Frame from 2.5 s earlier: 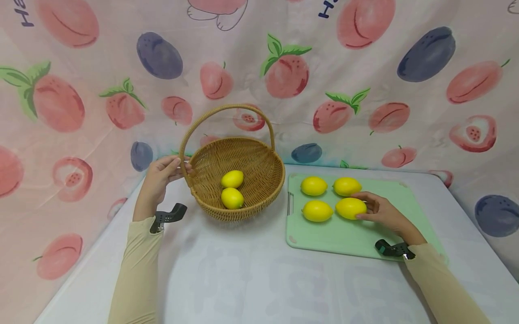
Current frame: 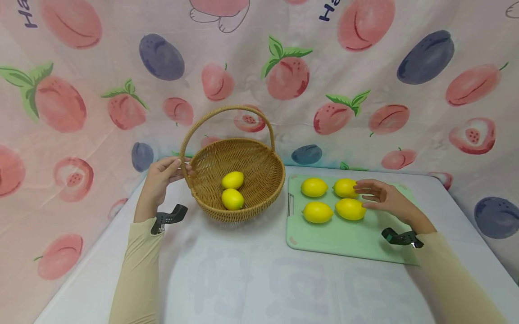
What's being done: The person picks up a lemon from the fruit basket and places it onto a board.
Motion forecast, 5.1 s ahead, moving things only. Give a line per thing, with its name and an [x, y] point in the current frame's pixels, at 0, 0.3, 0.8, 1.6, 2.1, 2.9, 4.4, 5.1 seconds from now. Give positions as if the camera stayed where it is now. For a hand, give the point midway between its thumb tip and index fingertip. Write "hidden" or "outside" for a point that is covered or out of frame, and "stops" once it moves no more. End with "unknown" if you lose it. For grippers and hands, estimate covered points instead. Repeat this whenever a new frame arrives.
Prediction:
right hand: [360, 194] [358, 184] [341, 168] [294, 156] [269, 154] [243, 156] [231, 189] [233, 193]

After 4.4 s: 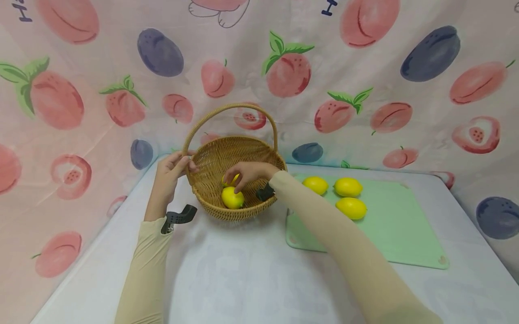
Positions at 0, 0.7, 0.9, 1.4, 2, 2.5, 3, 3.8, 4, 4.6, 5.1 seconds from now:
yellow lemon: [233, 197] [233, 197] [234, 198] [236, 199] [236, 200] [238, 200] [237, 200] [238, 200] [236, 197] [228, 186] [227, 178]
right hand: [231, 187] [233, 191] [233, 191] [238, 193] [237, 195] [238, 198] [237, 198] [238, 198] [237, 195] [230, 185] [229, 175]

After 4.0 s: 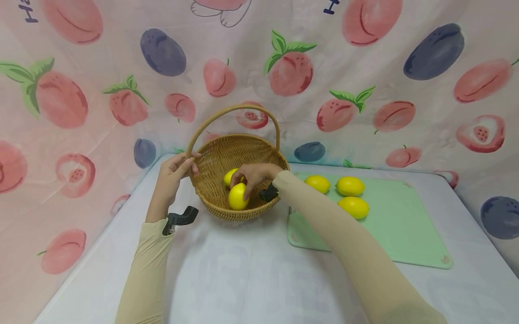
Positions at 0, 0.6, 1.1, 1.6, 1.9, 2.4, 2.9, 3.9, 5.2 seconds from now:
yellow lemon: [238, 196] [230, 185] [229, 177] [228, 168] [230, 164] [243, 162] [267, 168] [330, 167] [392, 182]
right hand: [239, 194] [232, 184] [231, 175] [230, 166] [233, 162] [246, 159] [270, 166] [334, 165] [395, 181]

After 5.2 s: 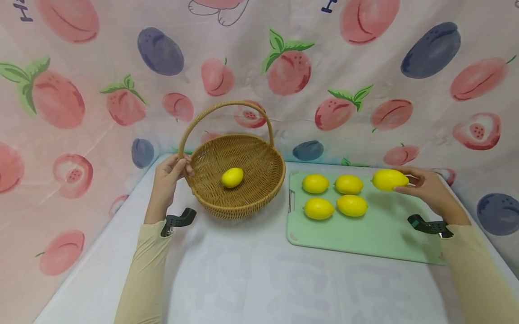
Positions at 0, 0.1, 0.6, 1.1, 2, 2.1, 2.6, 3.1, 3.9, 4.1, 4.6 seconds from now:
yellow lemon: [389, 180] [389, 182] [388, 187] [389, 189] [389, 189] [389, 189] [389, 187] [387, 188] stops
right hand: [393, 179] [392, 181] [392, 184] [391, 188] [390, 186] [390, 186] [390, 184] [389, 186] [388, 185] [387, 187] [386, 189]

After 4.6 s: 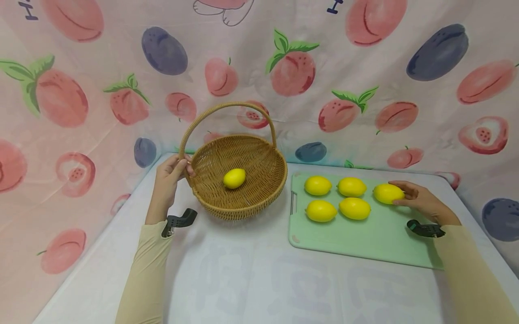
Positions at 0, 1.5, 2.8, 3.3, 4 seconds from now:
right hand: [390, 191] [396, 171] [305, 149] [267, 153] [232, 157]

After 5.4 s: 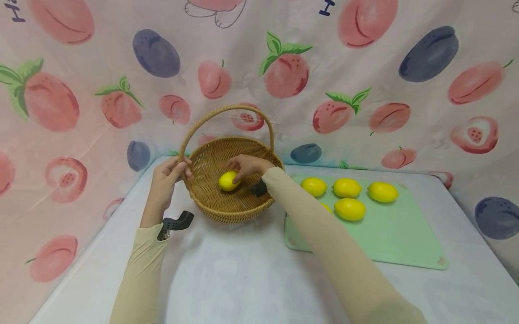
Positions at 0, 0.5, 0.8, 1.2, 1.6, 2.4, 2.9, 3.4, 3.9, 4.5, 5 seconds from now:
yellow lemon: [230, 181] [229, 186] [233, 190] [235, 192] [234, 197] [234, 201] [235, 200] [230, 194] [226, 186] [230, 177] [239, 168]
right hand: [230, 175] [233, 180] [235, 183] [235, 186] [234, 191] [233, 197] [233, 197] [230, 192] [227, 184] [230, 175] [240, 166]

